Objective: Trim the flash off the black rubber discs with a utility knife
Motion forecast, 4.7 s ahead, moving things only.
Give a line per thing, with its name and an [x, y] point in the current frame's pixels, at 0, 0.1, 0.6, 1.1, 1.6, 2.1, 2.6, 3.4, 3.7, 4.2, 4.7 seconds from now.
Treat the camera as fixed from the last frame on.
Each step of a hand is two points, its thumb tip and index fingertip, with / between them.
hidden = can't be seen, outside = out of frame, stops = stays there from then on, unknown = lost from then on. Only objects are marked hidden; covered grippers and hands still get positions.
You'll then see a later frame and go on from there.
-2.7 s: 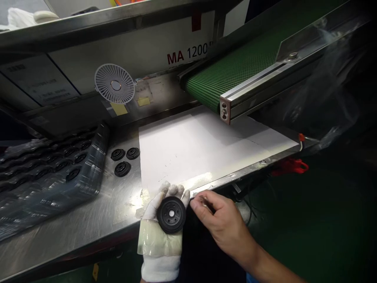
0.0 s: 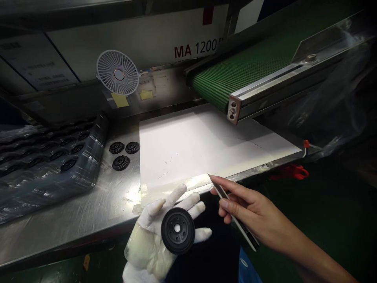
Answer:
black rubber disc: [178, 230] [177, 230] [176, 229] [173, 225] [167, 215] [168, 217] [161, 224] stops
white utility knife: [234, 214] [235, 211] [237, 206] [234, 194] [224, 239] [223, 242] [219, 231] [214, 226] [214, 225] [210, 220] [212, 221]
left hand: [163, 200]/[183, 187] [162, 201]/[183, 188] [160, 201]/[181, 188] [160, 199]/[178, 187] [160, 193]/[163, 187] [154, 204]/[162, 187] [148, 200]/[153, 192] [154, 205]/[155, 193] stops
right hand: [221, 197]/[210, 178] [224, 196]/[213, 182] [229, 190]/[221, 181] [232, 182]/[225, 170] [200, 227]/[207, 193] [179, 224]/[182, 221] [181, 222]/[181, 221] [177, 220]/[182, 223] stops

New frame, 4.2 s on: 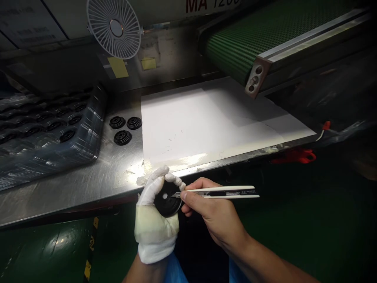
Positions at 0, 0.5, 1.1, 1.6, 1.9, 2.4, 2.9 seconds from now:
black rubber disc: [167, 198] [168, 197] [167, 196] [166, 194] [172, 189] stops
white utility knife: [218, 193] [221, 194] [218, 193] [218, 188] [213, 184] [227, 186] [231, 191]
left hand: [161, 178]/[162, 169] [162, 177]/[162, 168] [161, 176]/[161, 168] [158, 174]/[159, 164] [173, 181]/[169, 160] [183, 188]/[181, 175] [185, 191]/[182, 178]
right hand: [182, 189]/[187, 195] [185, 189]/[188, 193] [183, 189]/[186, 193] [189, 186]/[191, 189] [193, 182]/[194, 181] [199, 182]/[198, 180] [198, 186]/[199, 184]

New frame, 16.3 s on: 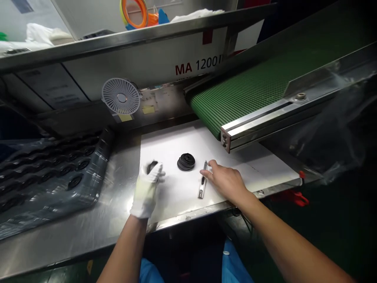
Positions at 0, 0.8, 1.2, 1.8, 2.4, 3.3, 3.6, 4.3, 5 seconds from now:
white utility knife: [203, 181] outside [153, 254] [160, 219] [159, 224] [155, 235] [159, 228] [157, 230] [155, 232]
black rubber disc: hidden outside [121, 249] [144, 224] [146, 217] [143, 225] stops
right hand: [204, 172]/[211, 169] outside/[181, 262] [158, 257]/[161, 272] [162, 221]/[165, 232] [160, 227]/[162, 236] [155, 236]/[158, 245] [160, 229]/[162, 238] [158, 231]/[160, 240] [156, 233]/[157, 242]

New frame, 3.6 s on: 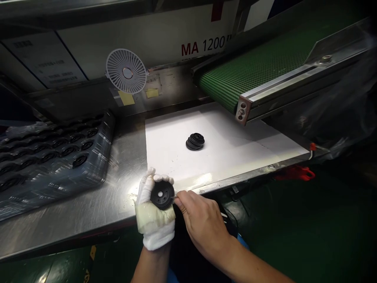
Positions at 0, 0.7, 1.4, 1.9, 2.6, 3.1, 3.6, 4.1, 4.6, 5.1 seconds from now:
white utility knife: [177, 199] [175, 201] [173, 204] [174, 201] [173, 201] [175, 201] [177, 200] [191, 211] [181, 203] [199, 203]
left hand: [152, 178]/[151, 171] [152, 177]/[152, 171] [154, 175]/[154, 169] [154, 176]/[154, 169] [154, 176]/[152, 168] [156, 176]/[157, 169] [156, 181]/[158, 171] [151, 181]/[147, 176] [147, 182]/[144, 176] [148, 180]/[146, 173]
right hand: [178, 198]/[181, 207] [177, 200]/[179, 210] [175, 203]/[176, 212] [177, 201]/[178, 210] [175, 203]/[176, 212] [178, 202]/[179, 212] [179, 201]/[180, 210] [174, 207]/[174, 216] [184, 202]/[183, 213] [183, 212]/[202, 210]

